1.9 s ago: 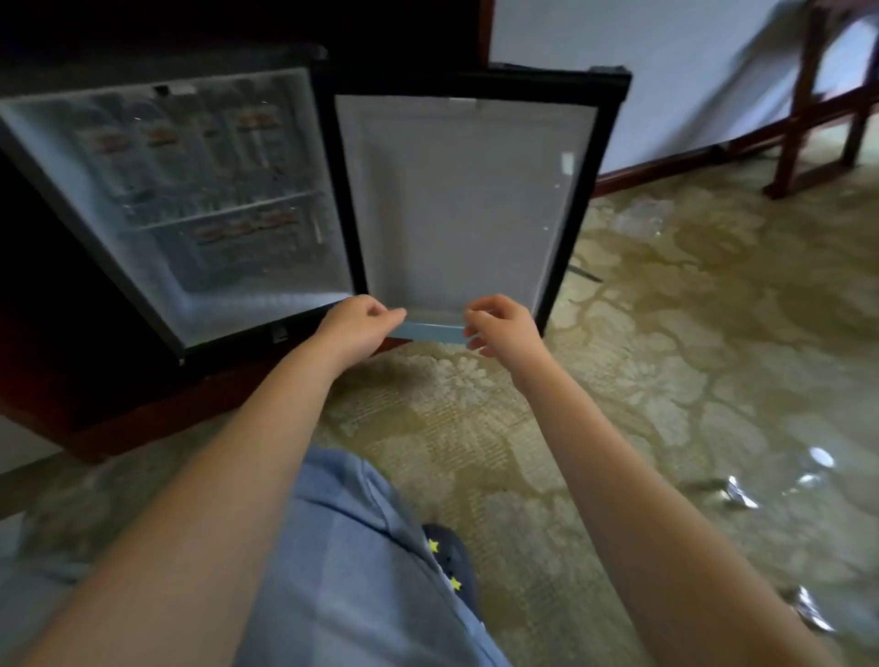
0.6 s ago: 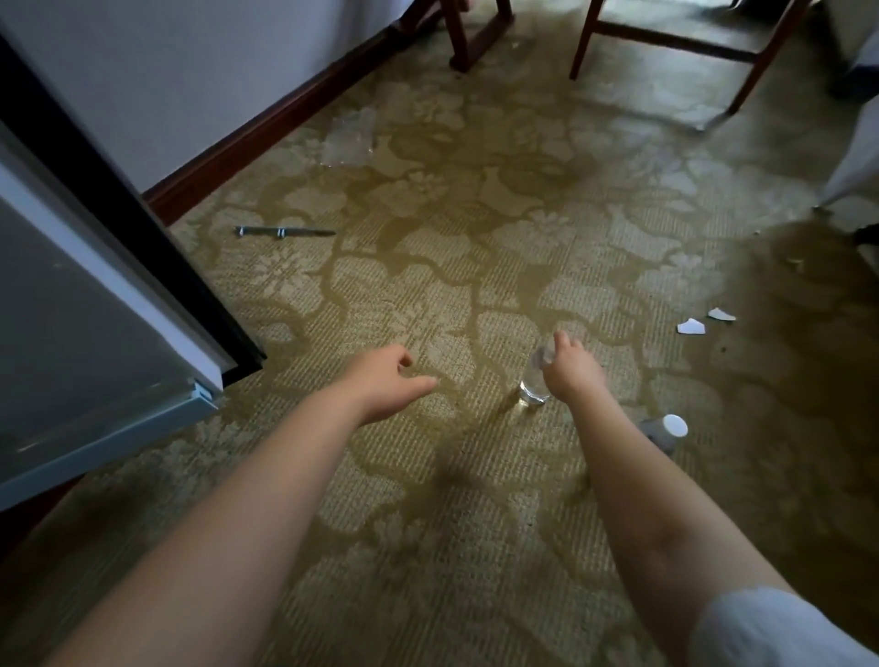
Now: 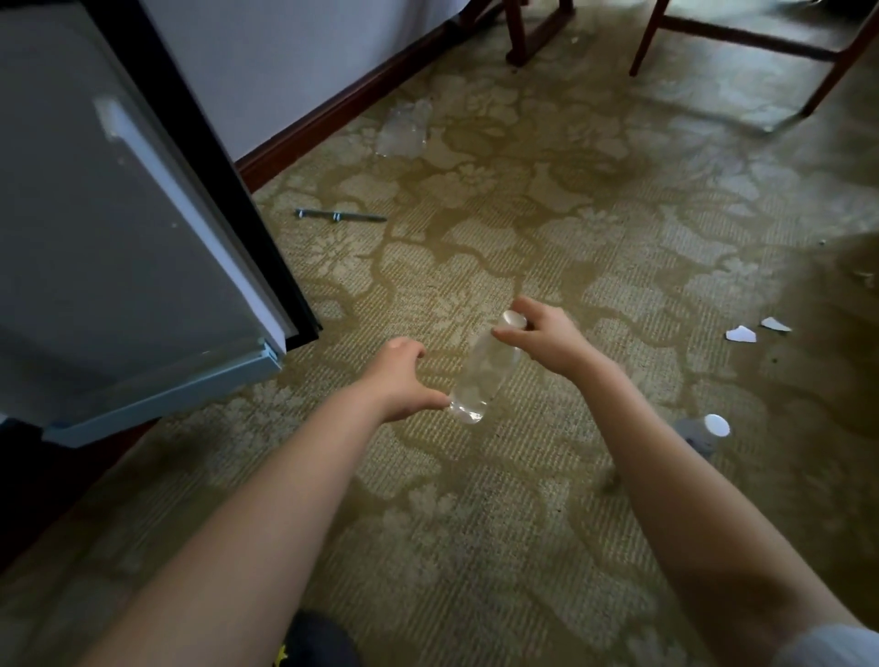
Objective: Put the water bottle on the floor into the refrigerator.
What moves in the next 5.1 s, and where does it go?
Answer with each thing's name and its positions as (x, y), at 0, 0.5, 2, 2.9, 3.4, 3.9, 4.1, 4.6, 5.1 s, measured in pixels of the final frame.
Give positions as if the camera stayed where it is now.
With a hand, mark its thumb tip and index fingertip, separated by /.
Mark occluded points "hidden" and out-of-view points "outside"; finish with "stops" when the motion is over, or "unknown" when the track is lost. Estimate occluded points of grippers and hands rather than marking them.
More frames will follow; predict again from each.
clear water bottle with white cap: (488, 367) (428, 437) (441, 425) hidden hidden outside outside outside outside
clear water bottle with white cap: (695, 437) (695, 437) (537, 417) outside outside outside outside outside outside
left hand: (456, 396)/(427, 345) (468, 438)/(456, 395) (479, 408)/(436, 364) unknown
right hand: (492, 328)/(511, 331) (451, 345)/(459, 344) (554, 390)/(571, 388) outside outside outside outside outside outside

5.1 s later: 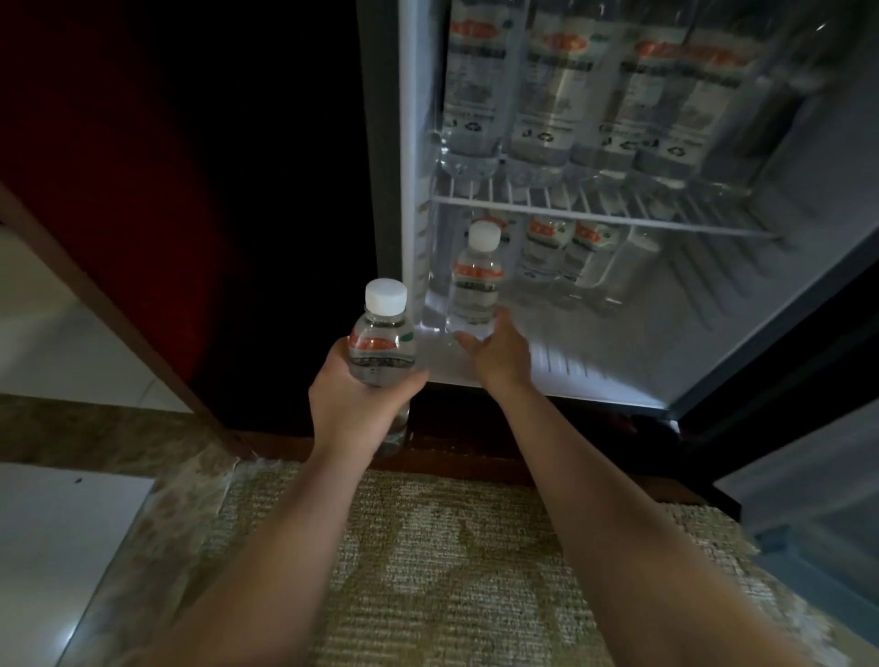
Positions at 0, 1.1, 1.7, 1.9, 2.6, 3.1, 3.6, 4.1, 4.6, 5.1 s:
clear water bottle with white cap: (382, 360) (488, 336) (523, 283) (517, 266) (505, 264) stops
clear water bottle with white cap: (475, 282) (458, 258) (458, 258) (458, 258) (458, 258) (458, 258) (458, 258) (458, 258) hidden hidden
left hand: (424, 372)/(385, 343) (534, 366)/(473, 305) (428, 348)/(371, 297) (438, 346)/(380, 291) (430, 344)/(370, 306) (435, 444)/(407, 443) unknown
right hand: (456, 328)/(482, 309) (430, 433)/(432, 368) (488, 340)/(513, 302) (492, 321)/(523, 282) (492, 313)/(523, 295) (468, 415)/(476, 408) unknown

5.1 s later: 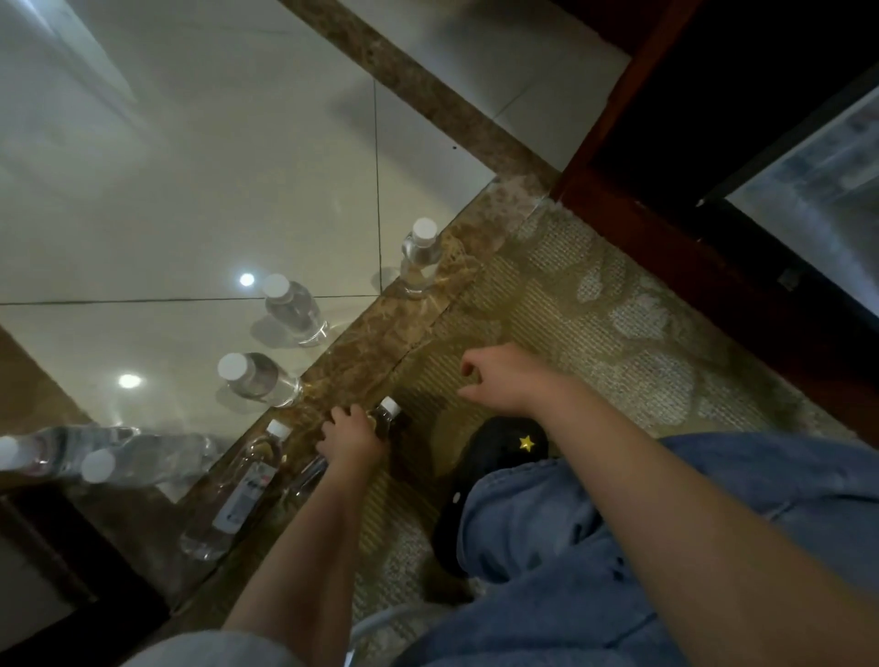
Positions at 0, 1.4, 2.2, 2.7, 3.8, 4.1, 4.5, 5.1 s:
clear water bottle with white cap: (341, 451) (437, 357) (448, 358) (682, 224) outside outside outside outside
clear water bottle with white cap: (238, 492) (245, 482) (322, 471) (482, 321) outside outside outside outside
left hand: (387, 437)/(358, 411) (261, 462)/(248, 470) (345, 461)/(322, 449) (516, 300)/(467, 276) outside outside/(870, 144) (876, 190)/(860, 154) (870, 199)/(853, 162)
right hand: (456, 387)/(464, 372) (425, 393)/(453, 325) (435, 397)/(466, 322) (632, 219)/(679, 192) outside outside outside outside

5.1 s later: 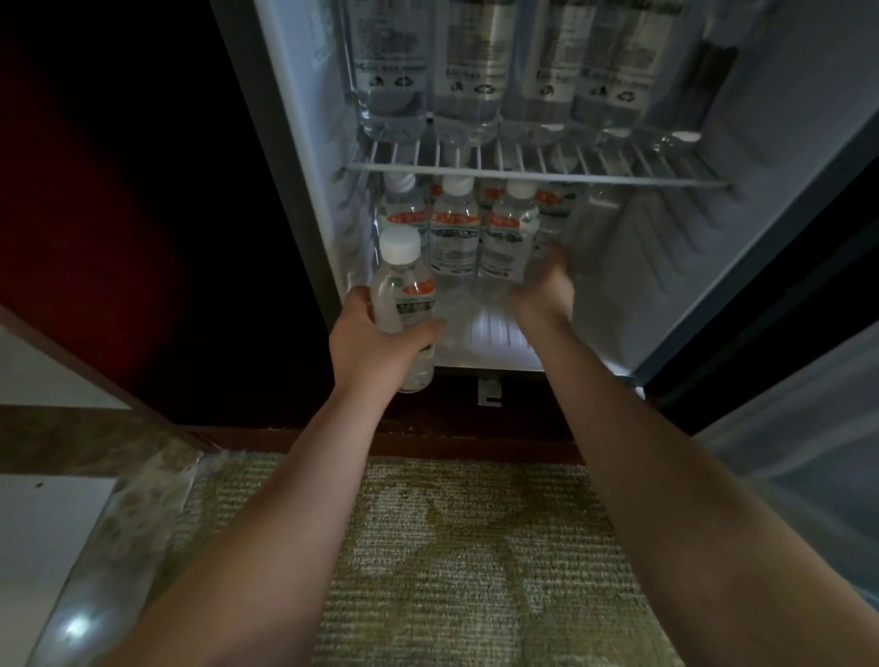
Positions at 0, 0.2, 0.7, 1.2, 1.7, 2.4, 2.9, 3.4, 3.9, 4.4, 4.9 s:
clear water bottle with white cap: (407, 309) (406, 286) (522, 305) (558, 251) stops
left hand: (442, 321)/(399, 293) (448, 295)/(401, 267) (481, 276)/(434, 265) (373, 315)/(313, 298) (378, 318)/(312, 295) (326, 455)/(308, 397) outside outside outside outside unknown
right hand: (518, 276)/(538, 250) (478, 346)/(493, 294) (489, 361)/(524, 317) (512, 288)/(543, 251) (507, 276)/(543, 269) (418, 428)/(439, 378) unknown

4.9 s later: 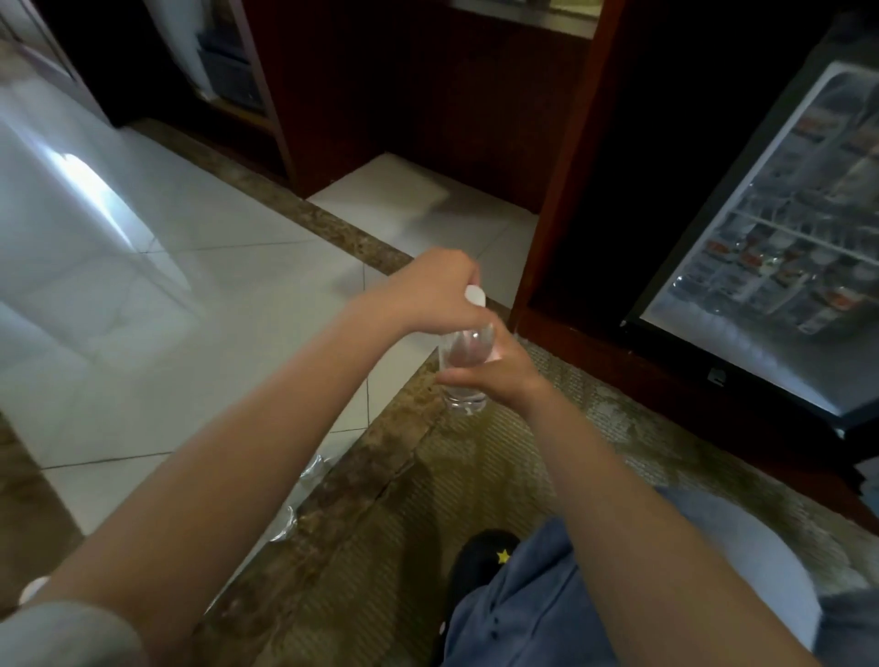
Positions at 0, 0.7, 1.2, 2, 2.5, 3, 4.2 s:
clear water bottle with white cap, no label: (467, 352) (433, 407) (432, 403) (628, 342) outside outside (872, 331)
clear water bottle with white cap: (315, 473) (287, 442) (311, 440) (549, 328) outside outside (852, 303)
left hand: (488, 308)/(470, 295) (286, 418)/(262, 421) (317, 418)/(299, 423) (536, 273)/(517, 255) (862, 237)/(833, 221) (847, 280)/(820, 264) (793, 302)/(784, 289)
right hand: (425, 379)/(457, 311) (413, 434)/(423, 382) (411, 431)/(422, 379) (588, 342)/(641, 313) outside outside (826, 350)/(849, 372)

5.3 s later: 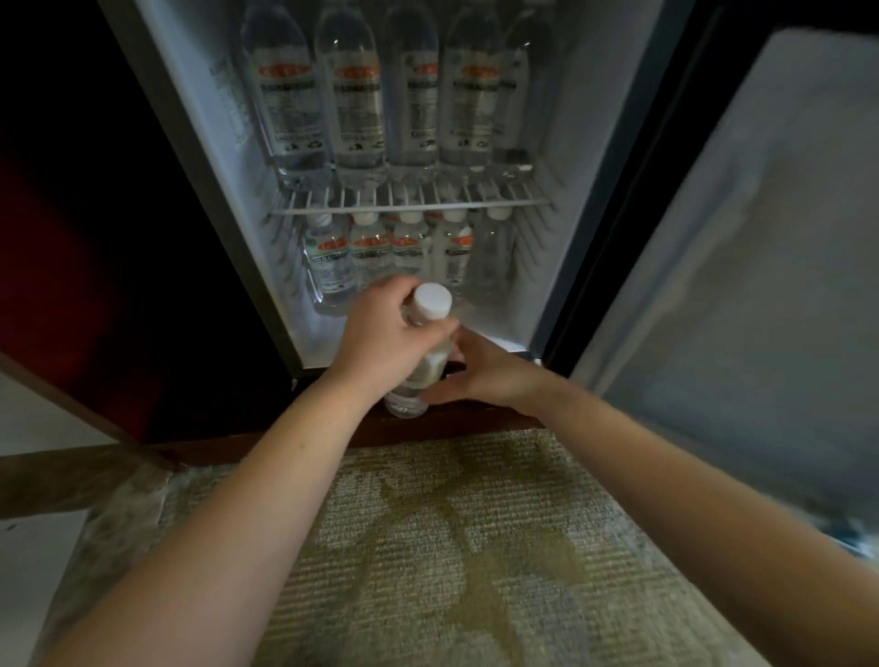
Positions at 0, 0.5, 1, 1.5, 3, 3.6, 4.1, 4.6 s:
clear water bottle with white cap: (420, 352) (663, 408) (671, 393) (645, 394) hidden hidden hidden hidden
left hand: (456, 315)/(437, 286) (718, 342)/(636, 301) (667, 334)/(628, 306) (656, 362)/(620, 332) unknown
right hand: (415, 397)/(411, 335) (622, 426)/(662, 379) (642, 395)/(673, 373) (620, 401)/(639, 385) unknown

